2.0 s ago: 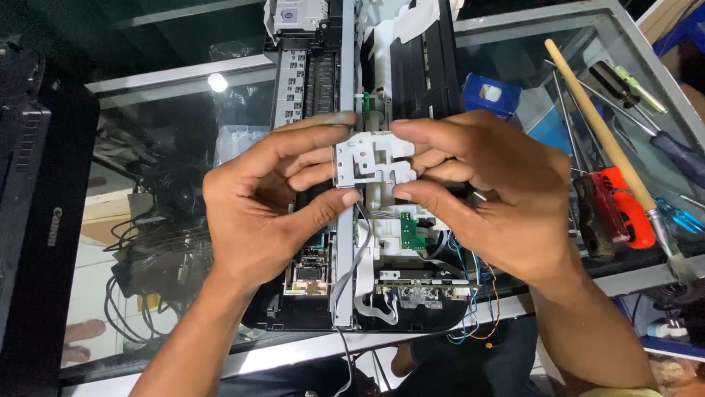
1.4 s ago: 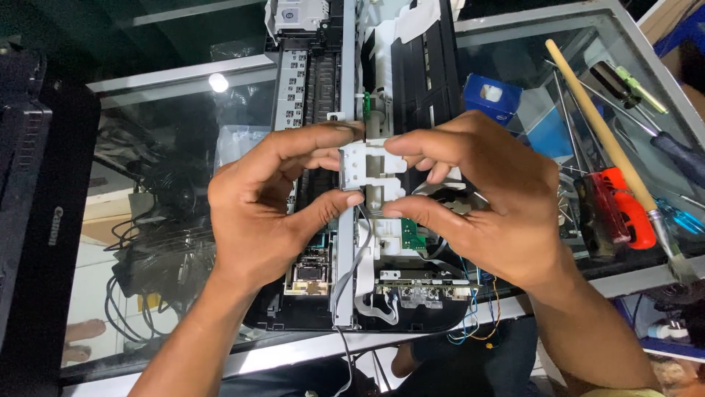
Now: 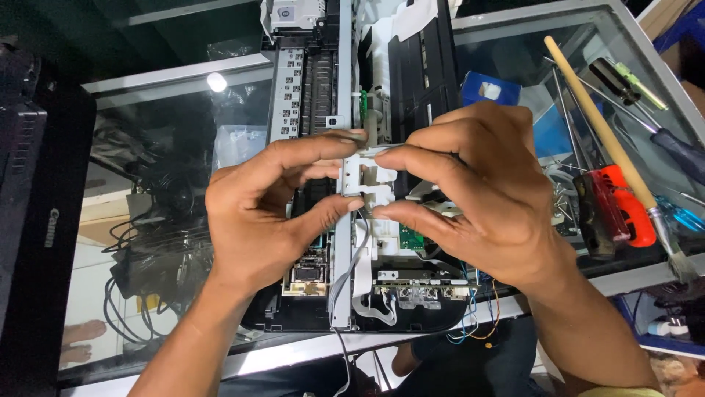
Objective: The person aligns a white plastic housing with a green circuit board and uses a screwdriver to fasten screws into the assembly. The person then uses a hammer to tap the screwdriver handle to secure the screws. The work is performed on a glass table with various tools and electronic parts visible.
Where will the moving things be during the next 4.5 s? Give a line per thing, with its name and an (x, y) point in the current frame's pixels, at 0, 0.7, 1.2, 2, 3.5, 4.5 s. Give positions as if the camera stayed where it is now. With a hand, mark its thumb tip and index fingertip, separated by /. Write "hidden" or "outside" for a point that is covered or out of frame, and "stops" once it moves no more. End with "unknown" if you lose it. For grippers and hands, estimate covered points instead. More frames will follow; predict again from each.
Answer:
white plastic housing with metal bracket: (369, 176) (368, 178) (366, 180) (362, 168) (417, 291) (410, 349)
left hand: (363, 204)/(343, 147) (359, 207)/(340, 153) (362, 211)/(339, 159) (353, 202)/(336, 167) (402, 346)/(384, 268) (397, 345)/(381, 342)
right hand: (368, 213)/(386, 156) (366, 204)/(386, 159) (364, 206)/(388, 161) (370, 195)/(387, 179) (468, 286)/(444, 277) (424, 308)/(420, 283)

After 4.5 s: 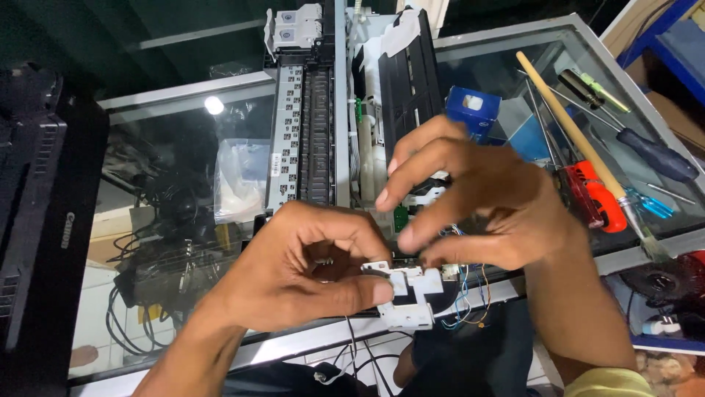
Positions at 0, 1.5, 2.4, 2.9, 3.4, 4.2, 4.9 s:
white plastic housing with metal bracket: (404, 293) (428, 326) (419, 301) (432, 305) (435, 317) (391, 298) (379, 289)
thin dark grey cable: (352, 337) (352, 337) (352, 337) (352, 337) (352, 337) (352, 337) (422, 316)
left hand: (394, 290)/(380, 290) (416, 330)/(421, 303) (432, 346)/(428, 259) (384, 317)/(377, 281) (368, 274)/(407, 270) (391, 334)/(397, 256) (385, 317)/(381, 255)
right hand: (416, 269)/(412, 243) (395, 324)/(419, 326) (382, 314)/(406, 315) (401, 317)/(429, 313) (401, 317)/(433, 326) (410, 278)/(428, 320) (462, 306)/(470, 298)

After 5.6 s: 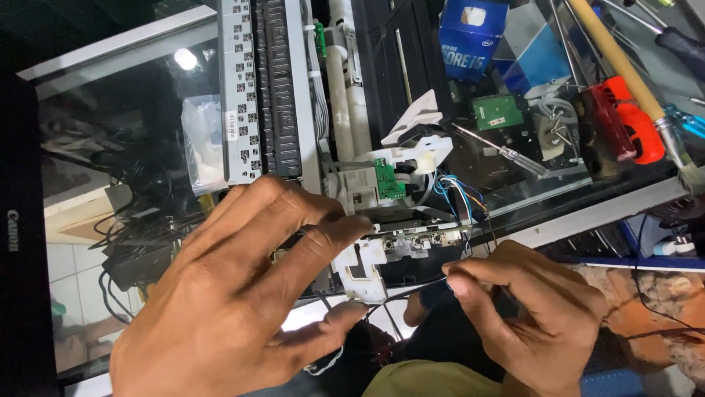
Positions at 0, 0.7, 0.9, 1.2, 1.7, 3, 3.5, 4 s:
white plastic housing with metal bracket: (361, 270) (351, 315) (368, 296) (377, 282) (379, 278) (384, 276) (378, 285) (385, 286)
left hand: (372, 299)/(362, 223) (379, 334)/(369, 260) (377, 320)/(379, 258) (386, 303)/(380, 253) (388, 312)/(392, 247) (394, 306)/(391, 246) (386, 323)/(396, 206) (391, 318)/(405, 219)
right hand: (453, 270)/(460, 264) (451, 275)/(458, 272) (451, 277)/(459, 269) (455, 280)/(463, 272) (454, 282)/(459, 279) (396, 310)/(435, 271) (377, 315)/(413, 253) (381, 314)/(420, 259)

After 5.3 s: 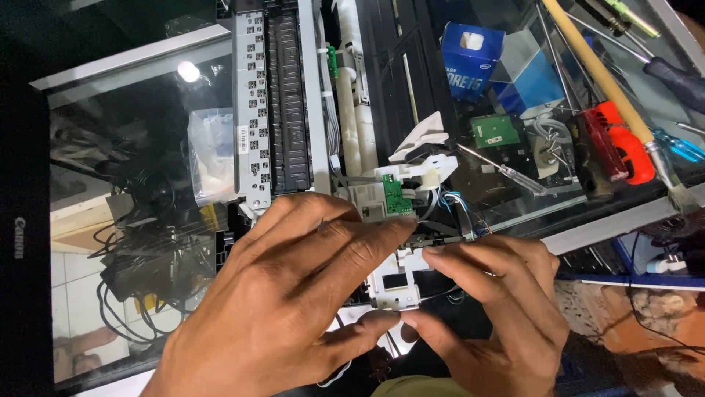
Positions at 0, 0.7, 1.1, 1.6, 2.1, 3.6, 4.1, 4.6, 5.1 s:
left hand: (408, 315)/(409, 220) (420, 312)/(406, 234) (407, 319)/(406, 237) (406, 318)/(405, 243) (405, 320)/(399, 242) (406, 316)/(399, 253) (398, 321)/(400, 250) stops
right hand: (395, 306)/(431, 250) (402, 300)/(431, 248) (397, 303)/(427, 253) (408, 297)/(422, 255) (406, 302)/(422, 250) (440, 300)/(427, 290) (416, 300)/(423, 300) (417, 295)/(419, 300) (447, 298)/(424, 297)

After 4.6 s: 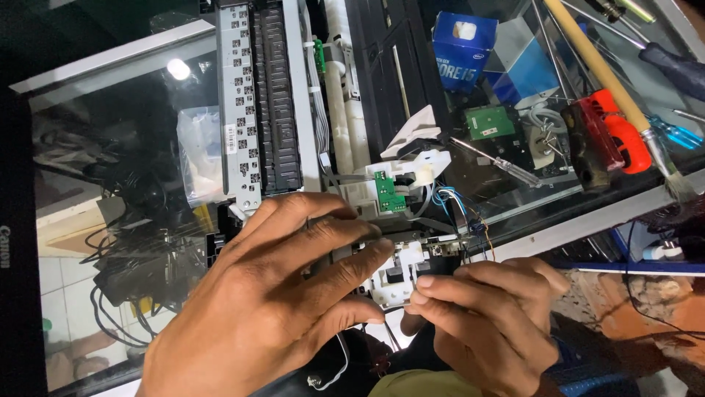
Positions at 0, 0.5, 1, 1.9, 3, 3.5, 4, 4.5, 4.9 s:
left hand: (386, 319)/(388, 243) (399, 313)/(388, 243) (386, 312)/(393, 248) (391, 304)/(395, 245) (399, 296)/(395, 249) (393, 297)/(389, 246) (395, 288)/(386, 238) (397, 291)/(388, 248) (394, 312)/(390, 245)
right hand: (408, 293)/(411, 298) (438, 295)/(416, 294) (431, 284)/(413, 299) (426, 281)/(419, 296) (407, 299)/(411, 308) (387, 302)/(404, 302) (408, 306)/(407, 293) (413, 297)/(410, 294) (415, 296)/(410, 294)

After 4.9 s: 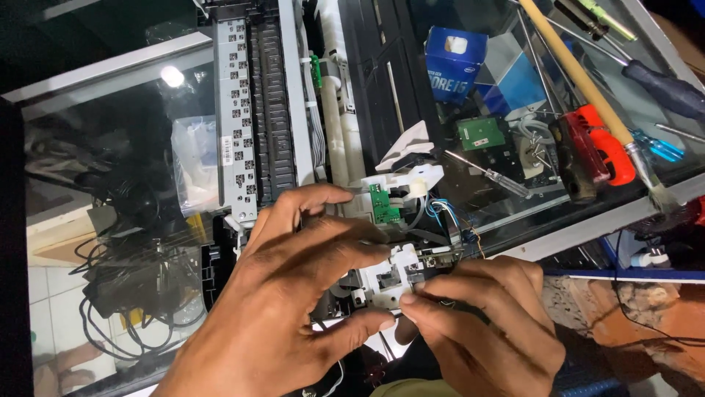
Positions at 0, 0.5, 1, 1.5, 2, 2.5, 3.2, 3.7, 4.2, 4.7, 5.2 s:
left hand: (392, 319)/(387, 254) (400, 319)/(399, 251) (399, 319)/(404, 246) (403, 322)/(395, 250) (392, 342)/(375, 235) (390, 328)/(356, 258) (381, 321)/(359, 254) (386, 325)/(358, 258) (384, 319)/(360, 262) (386, 316)/(362, 260) (385, 319)/(372, 262)
right hand: (412, 304)/(407, 301) (416, 309)/(417, 248) (403, 325)/(416, 252) (408, 310)/(416, 252) (405, 314)/(417, 256) (398, 308)/(412, 256) (393, 309)/(406, 256) (400, 315)/(409, 258) (396, 303)/(409, 258) (394, 333)/(422, 261) (396, 316)/(416, 265)

